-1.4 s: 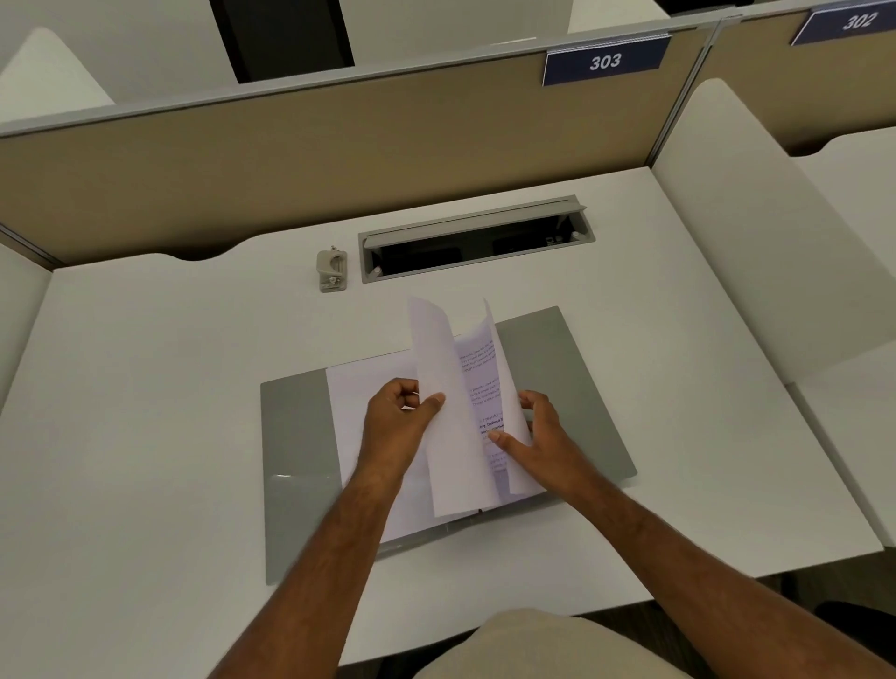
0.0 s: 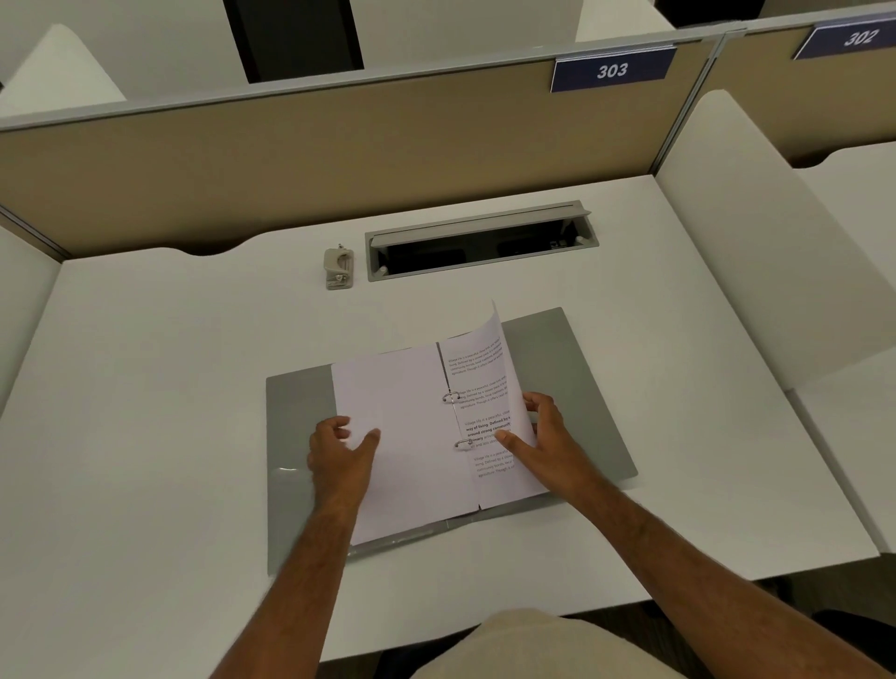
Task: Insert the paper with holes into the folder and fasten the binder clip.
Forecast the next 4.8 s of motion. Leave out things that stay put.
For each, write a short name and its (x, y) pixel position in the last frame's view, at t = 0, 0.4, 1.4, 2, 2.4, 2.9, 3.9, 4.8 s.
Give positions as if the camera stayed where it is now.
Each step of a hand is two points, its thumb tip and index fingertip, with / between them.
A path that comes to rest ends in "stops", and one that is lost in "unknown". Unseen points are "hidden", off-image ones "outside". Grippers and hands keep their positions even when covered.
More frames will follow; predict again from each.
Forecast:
stack of hole-punched printed paper: (434, 434) (434, 429) (412, 430) (401, 442) (403, 441) (406, 440) (425, 431) (481, 409)
left hand: (378, 431)/(352, 424) (495, 408)/(497, 430) (391, 414)/(391, 429) (352, 449)/(344, 470) (352, 452)/(340, 456) (377, 447)/(344, 447) (422, 418)/(412, 415) (493, 407)/(470, 391)
right hand: (498, 431)/(521, 400) (487, 441)/(515, 400) (496, 433)/(494, 414) (461, 442)/(471, 427) (445, 448)/(455, 420) (450, 443)/(459, 411) (471, 432)/(467, 417) (498, 397)/(487, 408)

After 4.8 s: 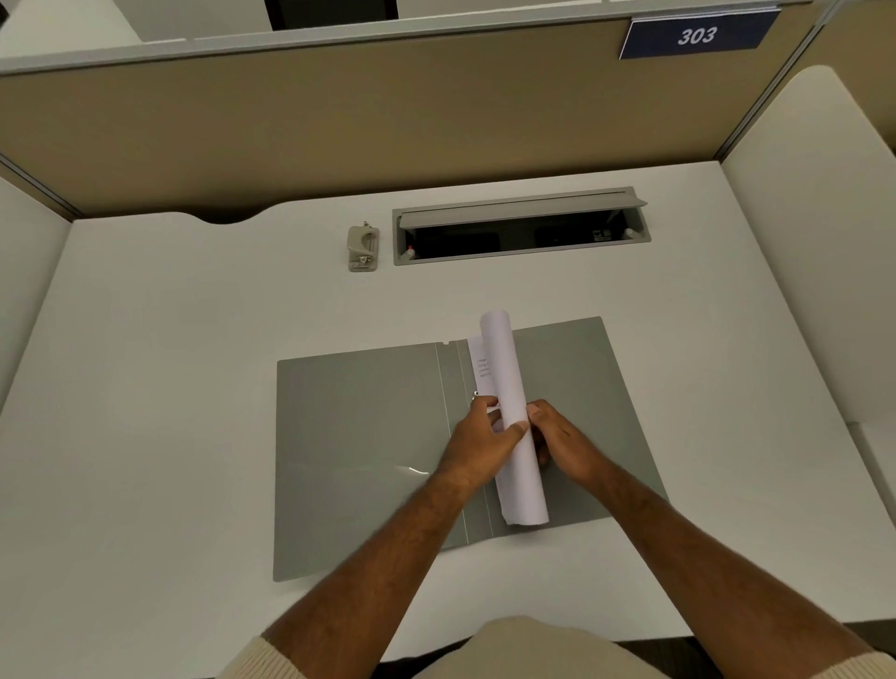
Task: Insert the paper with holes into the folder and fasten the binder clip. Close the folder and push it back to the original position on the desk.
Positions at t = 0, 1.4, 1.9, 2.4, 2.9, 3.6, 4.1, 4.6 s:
grey ring binder folder: (462, 442) (463, 450) (460, 454) (486, 464) (559, 432) (563, 434) (586, 396) (631, 332)
stack of hole-punched printed paper: (510, 417) (551, 423) (551, 423) (551, 423) hidden hidden hidden hidden
left hand: (526, 422)/(500, 400) (342, 451)/(308, 423) (315, 435)/(273, 421) (348, 379)/(370, 376) (547, 472)/(520, 419) (516, 463)/(481, 458) (529, 436)/(500, 425) (578, 369)/(547, 362)
right hand: (531, 409)/(517, 418) (631, 444)/(650, 434) (621, 447)/(645, 429) (627, 443)/(643, 432) (672, 427)/(637, 435) (625, 454)/(634, 434) (652, 418)/(658, 399) (695, 360)/(697, 341)

